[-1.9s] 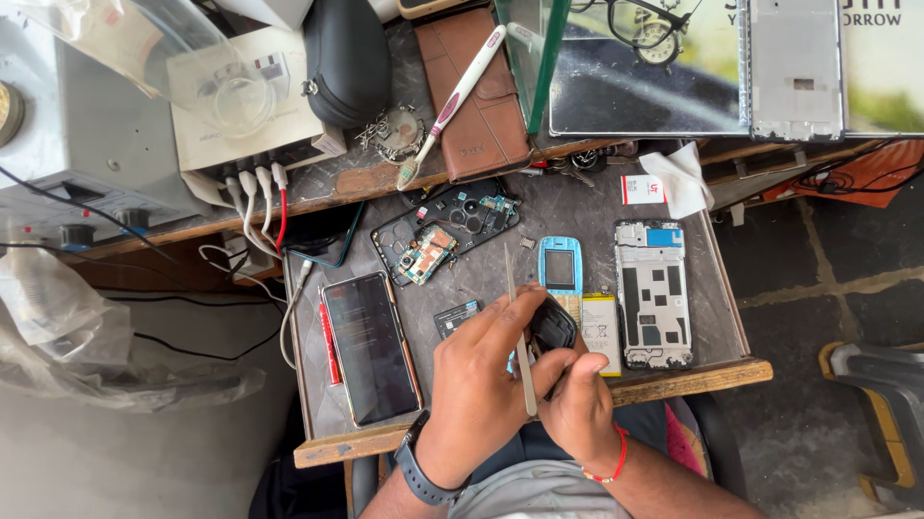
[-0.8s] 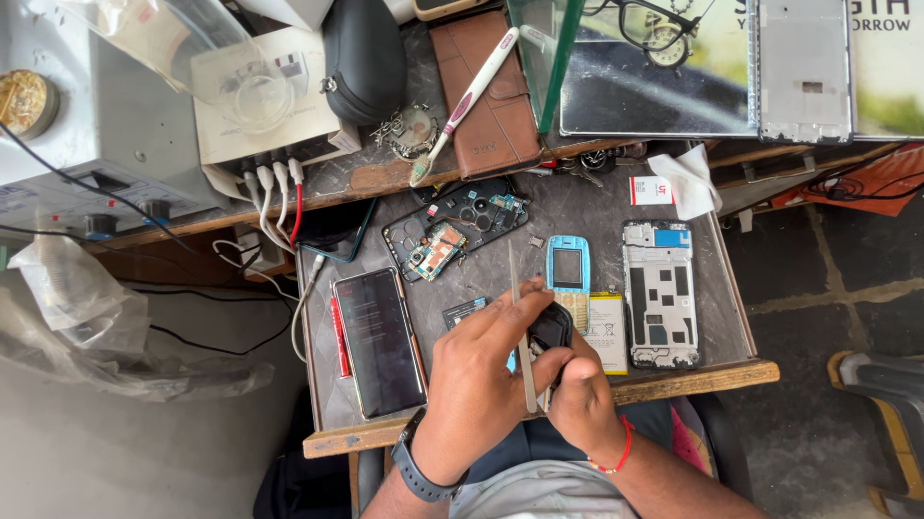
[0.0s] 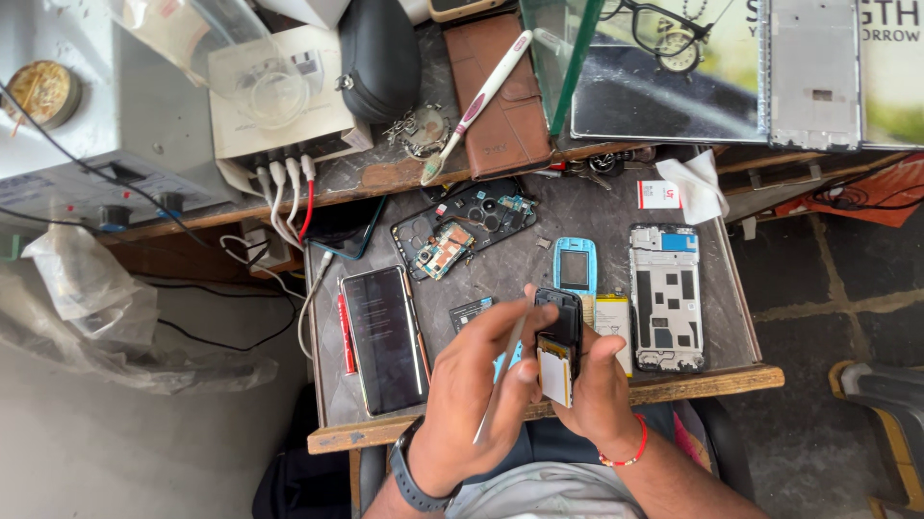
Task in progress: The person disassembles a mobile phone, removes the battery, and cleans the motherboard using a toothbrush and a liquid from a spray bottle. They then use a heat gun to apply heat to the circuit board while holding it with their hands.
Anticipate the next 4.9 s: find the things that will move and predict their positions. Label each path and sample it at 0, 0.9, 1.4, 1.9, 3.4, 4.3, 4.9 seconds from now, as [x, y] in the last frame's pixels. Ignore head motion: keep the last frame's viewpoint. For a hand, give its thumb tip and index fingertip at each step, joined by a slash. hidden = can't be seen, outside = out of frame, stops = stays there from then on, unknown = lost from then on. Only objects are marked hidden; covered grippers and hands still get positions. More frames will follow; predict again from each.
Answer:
metal tweezers: [501, 375] [464, 368] [461, 353] [474, 361] [417, 387] [452, 389] [464, 289]
black phone housing: [559, 334] [556, 341] [558, 345] [554, 346] [532, 367] [509, 376] [513, 378]
blue phone circuit board with screen: [556, 372] [564, 377] [572, 381] [569, 380] [554, 399] [541, 410] [548, 398]
small black plastic cover: [560, 311] [562, 320] [559, 325] [554, 328] [460, 354] stops
left hand: [529, 361]/[527, 318] [487, 356]/[483, 353] [479, 344]/[485, 346] [501, 345]/[514, 333] [440, 379]/[439, 374] [463, 381]/[470, 366] [479, 322]/[488, 309]
right hand: [618, 343]/[527, 314] [602, 322]/[526, 301] [598, 314]/[520, 313] [585, 316]/[516, 322] [571, 342]/[496, 340] [548, 358]/[504, 388] [549, 342]/[492, 359]

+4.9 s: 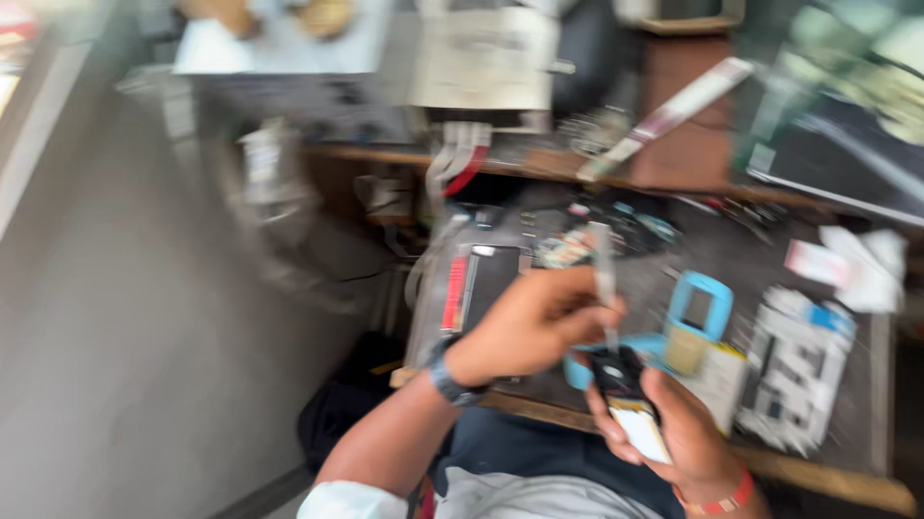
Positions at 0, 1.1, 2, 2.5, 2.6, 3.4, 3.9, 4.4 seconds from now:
metal tweezers: [605, 285] [644, 391] hidden hidden hidden [475, 309] [483, 324] [526, 338]
black phone housing: [622, 386] [656, 335] [654, 360] [697, 329] [688, 331] [720, 310] stops
blue phone circuit board with screen: [637, 424] [641, 383] [568, 332] [526, 331] [521, 332] [529, 330] [540, 329] [590, 354]
light blue phone back cover: [606, 360] [606, 360] [606, 360] [606, 360] [606, 360] [628, 331] [644, 313] [632, 313]
left hand: [609, 321]/[621, 312] [630, 433]/[633, 367] [543, 342]/[551, 329] [503, 336]/[512, 320] [500, 335]/[508, 321] [502, 332]/[515, 319] [513, 340]/[526, 324] [553, 365]/[571, 347]
right hand: [662, 370]/[587, 365] [698, 329]/[634, 304] [665, 354]/[634, 321] [694, 345]/[705, 290] [682, 352]/[700, 297] [636, 362]/[621, 327] [572, 382]/[544, 354] [663, 313]/[630, 282]

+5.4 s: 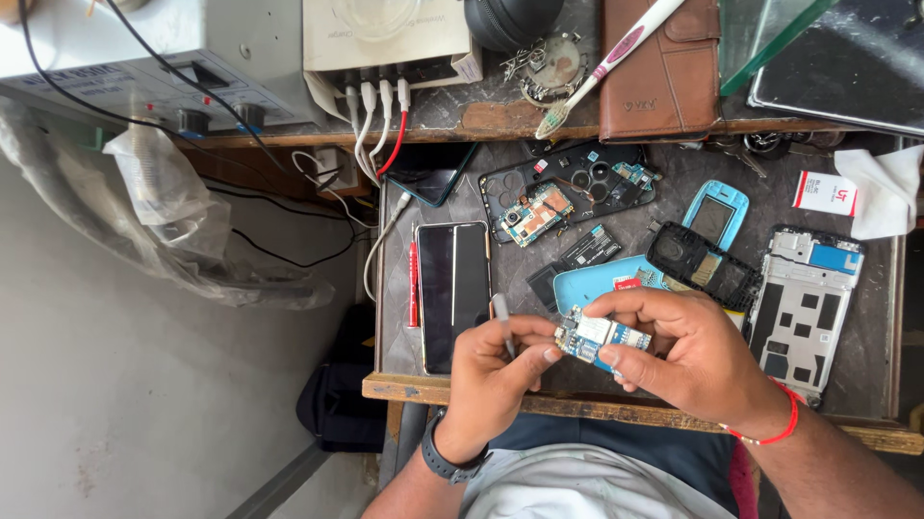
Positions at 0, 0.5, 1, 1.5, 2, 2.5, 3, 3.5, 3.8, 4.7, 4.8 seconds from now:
metal tweezers: [505, 326] [512, 343] [512, 353] [509, 361] [511, 359] [514, 360] [510, 343] [509, 346] [510, 338] hidden hidden
blue phone circuit board with screen: [601, 340] [606, 345] [611, 356] [608, 357] [606, 352] [601, 350] [601, 343] [600, 346] [593, 339] [582, 337] [582, 342]
right hand: [612, 356]/[592, 318] [619, 361]/[599, 325] [615, 379]/[607, 335] [612, 382]/[605, 339] [615, 370]/[604, 330] [610, 369]/[595, 323] [604, 358]/[577, 313] [604, 354]/[576, 316] [590, 367]/[571, 305] [581, 364]/[561, 316] [590, 369]/[569, 316]

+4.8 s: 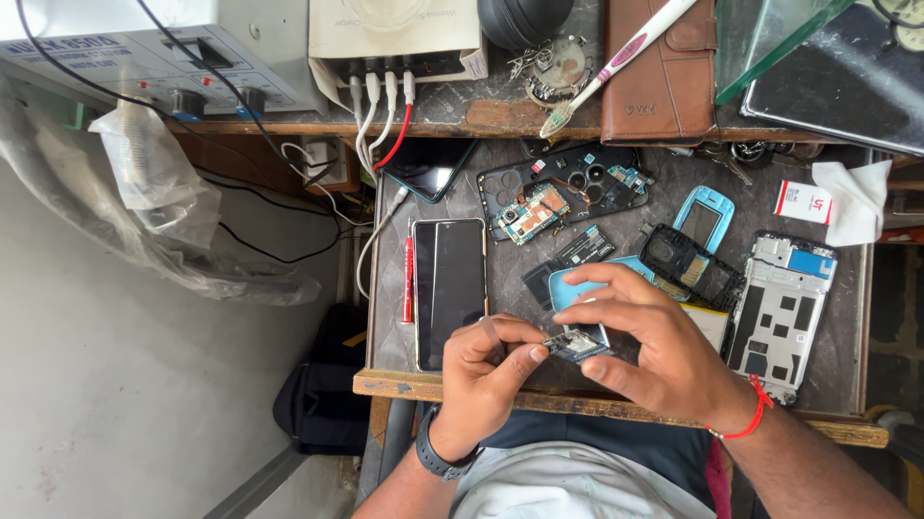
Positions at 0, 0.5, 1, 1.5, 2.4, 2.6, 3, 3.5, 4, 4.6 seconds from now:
metal tweezers: hidden hidden [573, 381] [589, 368] stops
blue phone circuit board with screen: [577, 343] [585, 351] [672, 261] [644, 295] [606, 274] [597, 269] [663, 281] [715, 228] [694, 253] [712, 268]
left hand: [544, 350]/[543, 344] [558, 360]/[560, 338] [534, 381]/[545, 362] [640, 386]/[664, 347] outside outside outside outside [654, 400]/[646, 379] [625, 376]/[611, 359]
right hand: [588, 370]/[565, 318] [628, 347]/[544, 321] [722, 236]/[623, 228] [651, 285]/[596, 271] [601, 288]/[586, 302] [617, 285]/[595, 283] [665, 269]/[624, 250] [723, 228]/[685, 205] [704, 248]/[661, 224] [723, 267]/[679, 239]

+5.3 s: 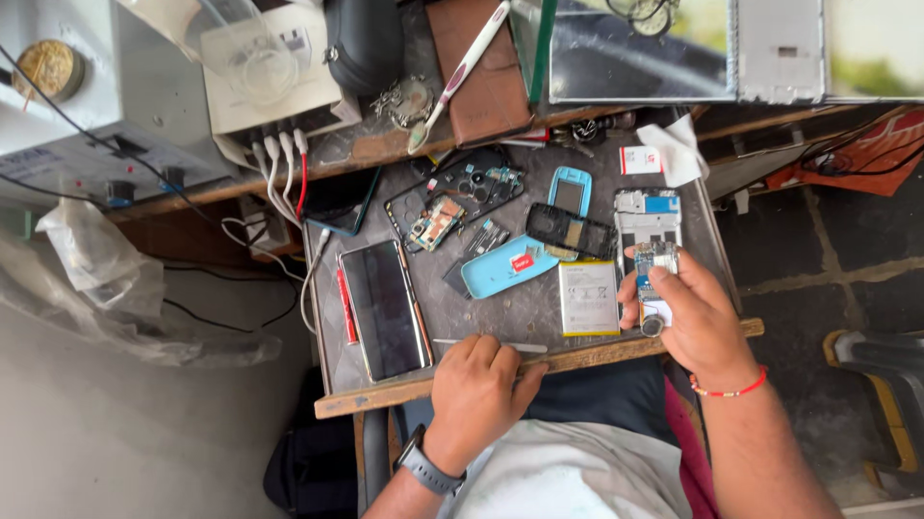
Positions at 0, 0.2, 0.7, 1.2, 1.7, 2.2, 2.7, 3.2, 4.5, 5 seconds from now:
blue phone circuit board with screen: [657, 274] [650, 273] [649, 274] [640, 266] [648, 264] [657, 261] [656, 265] [657, 261] [650, 256] [649, 253]
white and pink toothbrush: [459, 76] [459, 76] [459, 76] [443, 65] [15, 104] [116, 112] [196, 118] hidden outside outside
clear spray bottle: [231, 40] [231, 40] [231, 40] [231, 40] [231, 40] outside [362, 84] [376, 48] [352, 71] [352, 71]
left hand: [541, 369]/[509, 373] [545, 369]/[509, 372] [529, 347]/[496, 339] [408, 140]/[400, 121] outside outside outside outside outside outside
right hand: [659, 271]/[635, 256] [650, 270]/[627, 257] [652, 267]/[627, 256] [645, 258]/[617, 247] [652, 257]/[620, 244] [664, 254]/[630, 243] [660, 258]/[629, 246] [661, 254]/[629, 243] [653, 251]/[622, 241] [652, 251]/[623, 241]

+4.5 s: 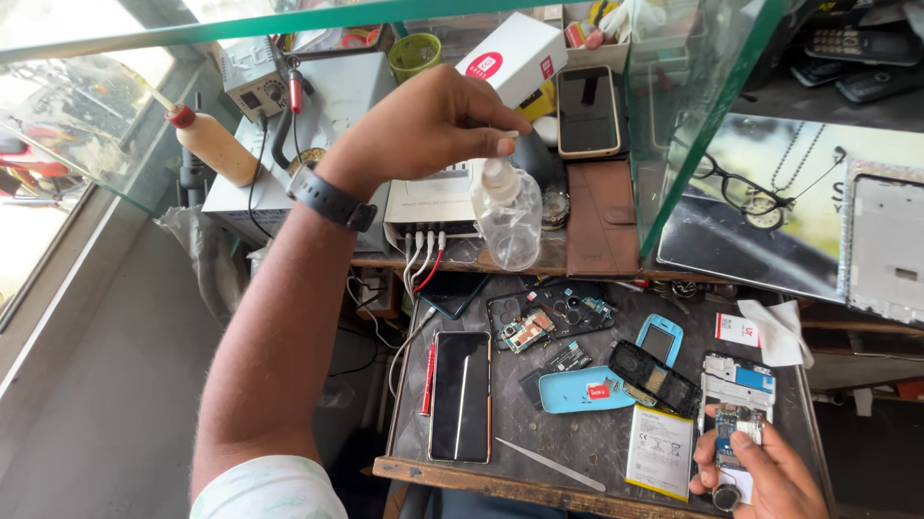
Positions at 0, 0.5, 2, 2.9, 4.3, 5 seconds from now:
blue phone circuit board with screen: [738, 437] [738, 434] [715, 456] [637, 479] [625, 491] [624, 502]
white and pink toothbrush: [508, 136] [490, 136] hidden [527, 436] [551, 450] [538, 433]
left hand: [512, 151]/[520, 127] [498, 161]/[514, 132] [465, 194]/[492, 173] [534, 436]/[539, 420] [598, 473]/[614, 450] [572, 438]/[591, 421]
right hand: [742, 433]/[710, 411] [742, 432]/[711, 411] [714, 457]/[687, 436] [637, 475]/[609, 456] [623, 489]/[596, 469] [630, 498]/[602, 478]

